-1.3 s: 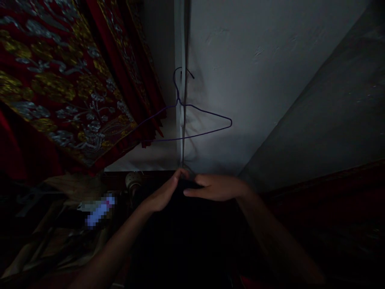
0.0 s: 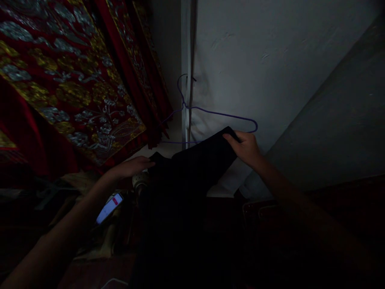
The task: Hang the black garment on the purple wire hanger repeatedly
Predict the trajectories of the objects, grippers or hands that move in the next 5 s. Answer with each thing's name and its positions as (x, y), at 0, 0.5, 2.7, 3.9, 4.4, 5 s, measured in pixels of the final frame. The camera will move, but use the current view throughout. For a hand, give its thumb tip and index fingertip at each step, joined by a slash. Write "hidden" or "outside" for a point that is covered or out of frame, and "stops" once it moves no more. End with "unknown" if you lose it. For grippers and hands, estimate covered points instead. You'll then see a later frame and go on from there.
black garment: (180, 209) (181, 210) (181, 191) (186, 193) (185, 189) (178, 192)
purple wire hanger: (184, 109) (184, 109) (182, 108) (207, 116) (190, 105) (192, 109)
left hand: (157, 164)/(150, 170) (155, 154)/(151, 158) (148, 121)/(149, 123) (151, 153)/(166, 150) (167, 163)/(161, 155) (164, 185)/(161, 180)
right hand: (222, 135)/(231, 146) (210, 140)/(205, 138) (242, 123)/(225, 126) (226, 150)/(235, 124) (217, 142)/(222, 113) (186, 170)/(187, 175)

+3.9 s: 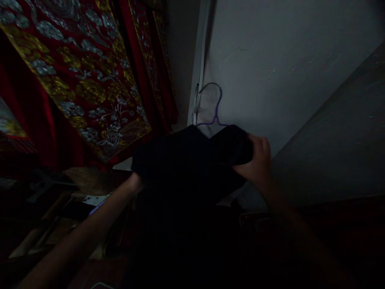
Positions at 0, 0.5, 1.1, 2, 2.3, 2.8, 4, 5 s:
black garment: (188, 197) (186, 192) (179, 195) (186, 202) (183, 202) (188, 205) (177, 218) (192, 242)
purple wire hanger: (215, 123) (200, 110) (201, 114) stops
left hand: (157, 153)/(171, 152) (170, 165)/(164, 157) (165, 187)/(163, 182) (188, 199)/(191, 200) (193, 196)/(196, 196) (192, 145)/(195, 135) (145, 165)/(147, 167) (198, 198)/(200, 207)
right hand: (230, 157)/(241, 132) (222, 148)/(230, 121) (187, 173)/(189, 179) (191, 191)/(187, 201) (199, 139)/(197, 148) (198, 132)/(195, 146) (197, 192)/(195, 203) (210, 190)/(214, 196)

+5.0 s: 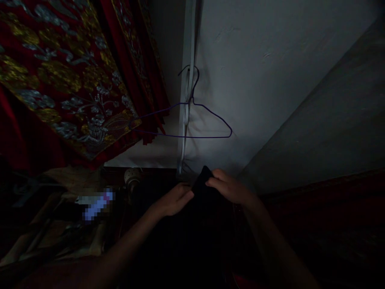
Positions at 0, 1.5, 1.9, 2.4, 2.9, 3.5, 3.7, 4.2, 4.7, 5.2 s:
black garment: (189, 233) (180, 205) (188, 205) (191, 195) (186, 191) (186, 206) (176, 219) (177, 195) (188, 194) (187, 192)
purple wire hanger: (191, 104) (202, 100) (195, 101) (190, 100) (192, 102) (164, 117) (162, 154) (155, 122) (188, 103) (186, 101)
left hand: (194, 190)/(196, 198) (141, 141)/(144, 139) (165, 118)/(170, 114) (155, 113)/(155, 112) (148, 120)/(150, 123) (170, 112)/(186, 119) (174, 149)/(183, 162) (156, 124)/(154, 127) (180, 175)/(184, 164) (178, 156)/(174, 151)
right hand: (206, 181)/(209, 186) (223, 136)/(232, 146) (228, 138)/(224, 140) unknown

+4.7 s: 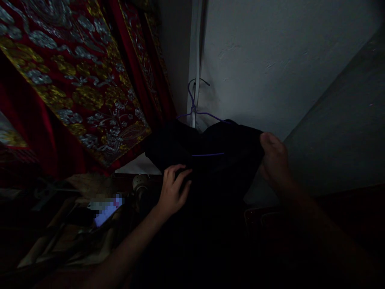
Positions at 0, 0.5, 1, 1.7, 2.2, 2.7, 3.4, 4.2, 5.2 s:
black garment: (196, 201) (194, 199) (190, 201) (189, 198) (188, 199) (189, 200) (191, 200) (192, 200) (187, 202)
left hand: (187, 181)/(191, 171) (184, 162)/(181, 158) (187, 188)/(185, 182) (196, 195)/(198, 190) (197, 199)/(196, 191) (197, 194)/(194, 192) (189, 169)/(190, 164) (190, 140)/(191, 143) (146, 128)/(146, 131)
right hand: (260, 130)/(258, 139) (260, 134)/(254, 146) (198, 198)/(197, 196) (198, 193)/(199, 199) (199, 194)/(199, 203) (202, 178)/(199, 183) (203, 138)/(200, 145) (195, 144)/(195, 150) (203, 183)/(204, 192)

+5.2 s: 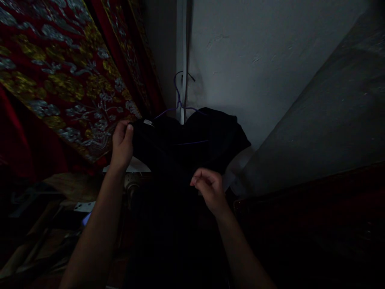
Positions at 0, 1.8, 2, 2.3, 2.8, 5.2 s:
black garment: (177, 197) (189, 237) (195, 235) (194, 228) (195, 218) (183, 189)
purple wire hanger: (180, 107) (180, 107) (180, 107) (180, 107) (180, 107) (173, 98)
left hand: (134, 124)/(134, 127) (193, 188)/(201, 194) (198, 203)/(197, 207) (195, 200)/(197, 191) (179, 203)/(176, 199) (143, 119)/(145, 117)
right hand: (194, 177)/(194, 186) (201, 192)/(198, 199) (220, 180)/(217, 187) (211, 168)/(200, 164) (238, 130)/(237, 144) (269, 111)/(231, 122)

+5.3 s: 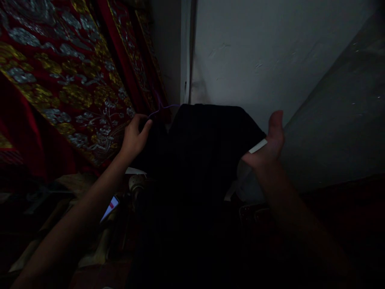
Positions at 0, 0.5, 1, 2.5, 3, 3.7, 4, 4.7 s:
black garment: (189, 193) (168, 213) (191, 191) (182, 199) (182, 200) (180, 200) (181, 201) (184, 205)
purple wire hanger: (161, 108) (161, 161) (220, 108) (192, 111) stops
left hand: (150, 120)/(150, 120) (190, 145)/(198, 155) (158, 148)/(166, 150) (188, 199)/(188, 192) (186, 193)/(187, 197) (181, 155)/(186, 143) (185, 139)/(188, 140) (161, 169)/(163, 171)

